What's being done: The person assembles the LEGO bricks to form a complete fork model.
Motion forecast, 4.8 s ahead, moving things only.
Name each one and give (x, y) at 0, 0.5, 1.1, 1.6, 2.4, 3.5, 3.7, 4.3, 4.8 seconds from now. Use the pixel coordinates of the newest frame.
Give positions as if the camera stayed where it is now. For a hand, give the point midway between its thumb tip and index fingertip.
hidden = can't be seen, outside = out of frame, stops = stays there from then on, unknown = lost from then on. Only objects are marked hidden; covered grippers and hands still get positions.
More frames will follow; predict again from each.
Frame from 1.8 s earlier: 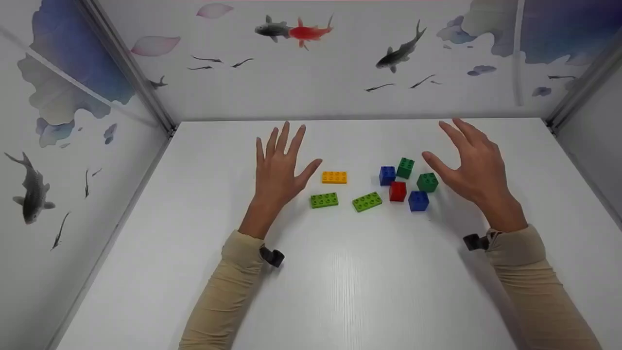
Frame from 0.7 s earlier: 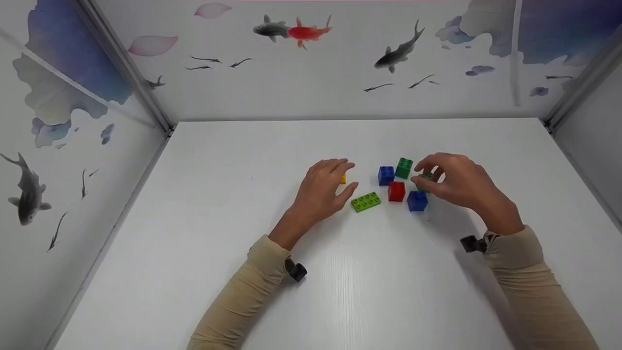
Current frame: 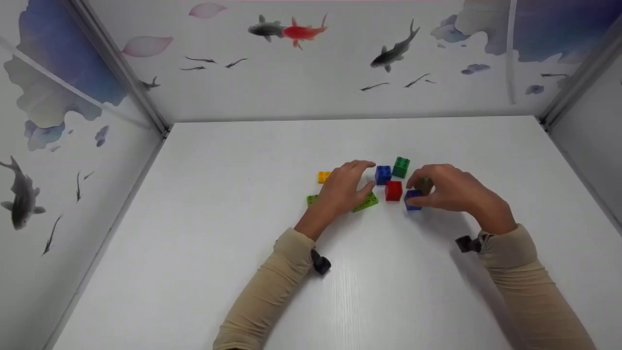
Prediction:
blue square LEGO brick: (383, 175) (384, 173) (381, 171) (374, 184) (368, 206) (370, 220) stops
blue square LEGO brick: (413, 200) (414, 201) (413, 197) (408, 189) (387, 190) (371, 206) stops
left hand: (378, 175) (390, 173) (387, 170) (380, 183) (371, 203) (372, 209) stops
right hand: (411, 199) (413, 201) (412, 197) (407, 191) (389, 193) (375, 207) stops

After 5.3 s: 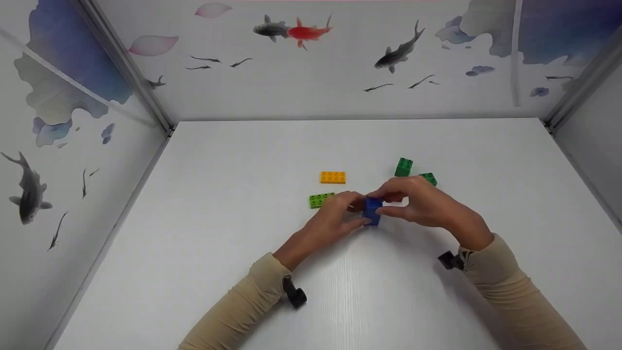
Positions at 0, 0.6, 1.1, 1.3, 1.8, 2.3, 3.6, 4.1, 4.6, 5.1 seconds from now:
blue square LEGO brick: (372, 220) (372, 220) (373, 220) (373, 220) (372, 220) (371, 211) (361, 183) stops
blue square LEGO brick: (373, 206) (373, 206) (374, 206) (374, 206) (373, 206) (372, 198) (362, 170) stops
lime green flat LEGO plate: (321, 200) (321, 200) (321, 200) (321, 200) (321, 200) (321, 200) hidden hidden (323, 200) (332, 207)
left hand: (374, 213) (373, 212) (373, 213) (373, 213) (373, 214) (372, 206) (362, 177) (349, 186) (330, 202) (339, 209)

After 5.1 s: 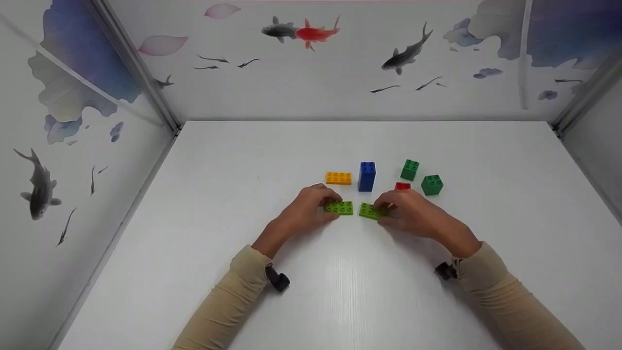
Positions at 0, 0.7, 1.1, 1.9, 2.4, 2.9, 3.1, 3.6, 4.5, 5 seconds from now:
lime green flat LEGO plate: (338, 208) (343, 215) (348, 215) stops
dark green square LEGO brick: (432, 185) (432, 185) (432, 185) (432, 185) (432, 185) (432, 185) (432, 185) (432, 184) (418, 180) (389, 191)
right hand: (379, 218) (384, 225) (382, 225) (381, 222) (382, 216) (400, 188) (413, 181) (429, 180) (417, 181) (393, 193)

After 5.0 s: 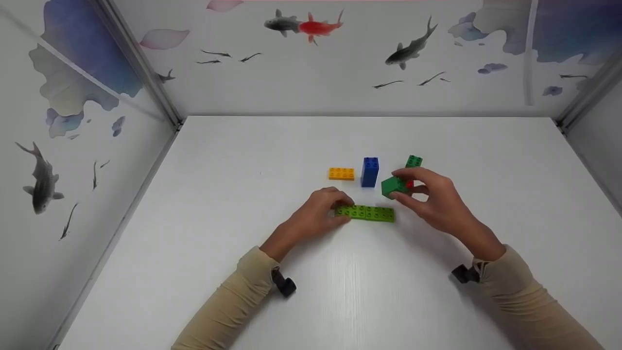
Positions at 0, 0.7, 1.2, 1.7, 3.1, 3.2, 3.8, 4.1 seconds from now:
dark green square LEGO brick: (393, 187) (389, 204) (393, 206) (390, 208) stops
right hand: (397, 188) (391, 206) (395, 208) (392, 210) stops

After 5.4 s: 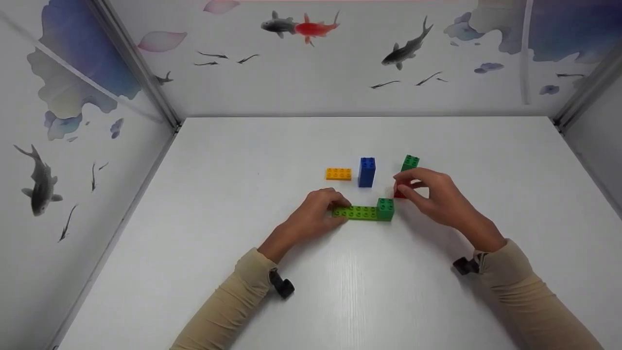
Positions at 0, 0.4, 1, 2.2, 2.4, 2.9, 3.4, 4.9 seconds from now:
red square LEGO brick: (399, 189) (399, 189) (402, 190) (378, 187) (375, 187) (366, 198) (365, 205) (363, 207)
right hand: (400, 188) (407, 185) (408, 189) (386, 188) (383, 189) (373, 197) (371, 205) (367, 209)

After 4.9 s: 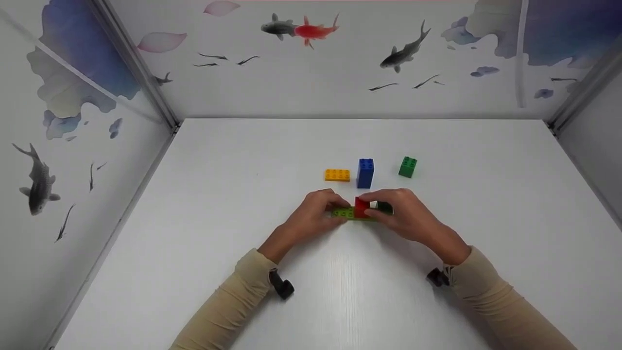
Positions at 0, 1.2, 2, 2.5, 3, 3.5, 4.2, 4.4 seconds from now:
right hand: (366, 209) (367, 210) (369, 208) (381, 188) (403, 173) (408, 175) stops

